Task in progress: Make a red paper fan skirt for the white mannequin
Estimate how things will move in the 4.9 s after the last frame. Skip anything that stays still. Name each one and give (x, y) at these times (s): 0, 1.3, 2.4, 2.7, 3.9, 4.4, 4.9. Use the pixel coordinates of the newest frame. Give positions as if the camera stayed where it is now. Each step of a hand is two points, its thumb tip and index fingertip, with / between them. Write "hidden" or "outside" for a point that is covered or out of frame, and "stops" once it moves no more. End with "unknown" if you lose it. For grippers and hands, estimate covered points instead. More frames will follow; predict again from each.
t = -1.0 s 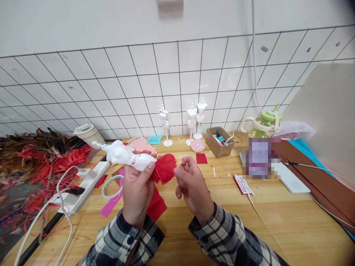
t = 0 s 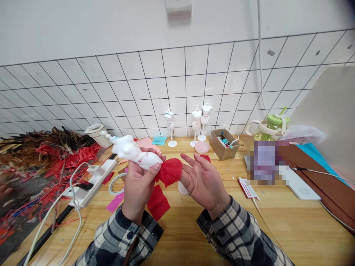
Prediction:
white mannequin with red paper skirt: (151, 161) (158, 173) (160, 175) (160, 175) (165, 182) (164, 180) (167, 177)
left hand: (160, 164)/(148, 152) (157, 164)/(159, 158) (164, 169)/(165, 165) (165, 169)/(165, 165) (168, 179)/(174, 165) (169, 177)/(173, 164) (173, 174)/(174, 160)
right hand: (192, 155)/(184, 155) (178, 176)/(177, 169) (174, 179)/(172, 177) (174, 177)/(173, 178) (175, 189)/(177, 191) (173, 186)/(177, 188) (174, 182)/(180, 184)

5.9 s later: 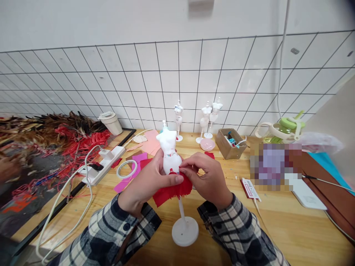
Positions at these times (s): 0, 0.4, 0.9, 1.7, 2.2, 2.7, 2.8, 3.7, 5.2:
white mannequin with red paper skirt: (172, 165) (174, 165) (164, 159) (158, 154) (157, 157) (195, 145) (195, 144) (187, 141) (189, 141)
red paper sheet: (160, 198) (160, 198) (160, 198) (160, 198) (160, 198) (161, 191) (162, 192) (163, 191) (178, 182)
left hand: (183, 180)/(178, 152) (182, 181)/(179, 152) (174, 163)/(168, 150) (166, 157)/(161, 146) (161, 162)/(162, 143) (156, 193)/(160, 189) (158, 196)/(161, 189) (158, 200)/(164, 187) (175, 200)/(176, 194)
right hand: (183, 169)/(181, 170) (190, 164)/(185, 162) (182, 167)/(181, 170) (187, 154)/(181, 154) (166, 185)/(166, 190) (195, 161)/(194, 162) (195, 159)/(194, 161) (192, 162)/(191, 161) (180, 194)/(180, 191)

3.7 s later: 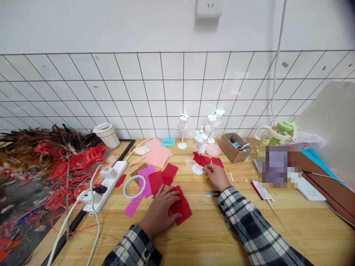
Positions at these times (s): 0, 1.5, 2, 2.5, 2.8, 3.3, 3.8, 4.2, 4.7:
red paper sheet: (180, 205) (194, 193) (196, 192) (194, 192) (193, 191) (196, 194) stops
left hand: (180, 217)/(182, 200) (198, 213)/(196, 207) (196, 206)/(194, 192) (190, 199)/(192, 189) (188, 198)/(192, 188) (197, 208)/(195, 200) (192, 200)/(194, 197) (196, 205)/(195, 200) (193, 201)/(194, 202)
right hand: (205, 169)/(203, 169) (202, 207)/(201, 203) (202, 197)/(198, 197) (206, 193)/(202, 189) (199, 205)/(195, 198) (202, 201)/(200, 203) (201, 198)/(197, 191) (200, 196)/(196, 185) (200, 207)/(198, 200)

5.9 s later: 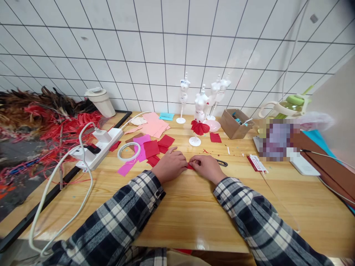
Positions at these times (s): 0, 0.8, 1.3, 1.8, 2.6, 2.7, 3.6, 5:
red paper sheet: (189, 166) (186, 162) (188, 164) (186, 160) (185, 159) (184, 158) stops
small black thread snips: (221, 163) (221, 163) (221, 163) (221, 163) (221, 163) (221, 163) (193, 166) (193, 167)
left hand: (188, 167)/(186, 168) (188, 162)/(186, 163) (189, 162)/(189, 165) (193, 158)/(189, 158) (193, 164)/(188, 161) (191, 161)/(185, 159) (188, 158)/(184, 156) (190, 160)/(185, 156)
right hand: (191, 164)/(190, 164) (192, 161)/(188, 159) (191, 163)/(190, 164) (192, 159)/(191, 160) (192, 159)/(191, 162) (197, 156)/(197, 157) (194, 161)/(192, 172) (192, 163)/(192, 173)

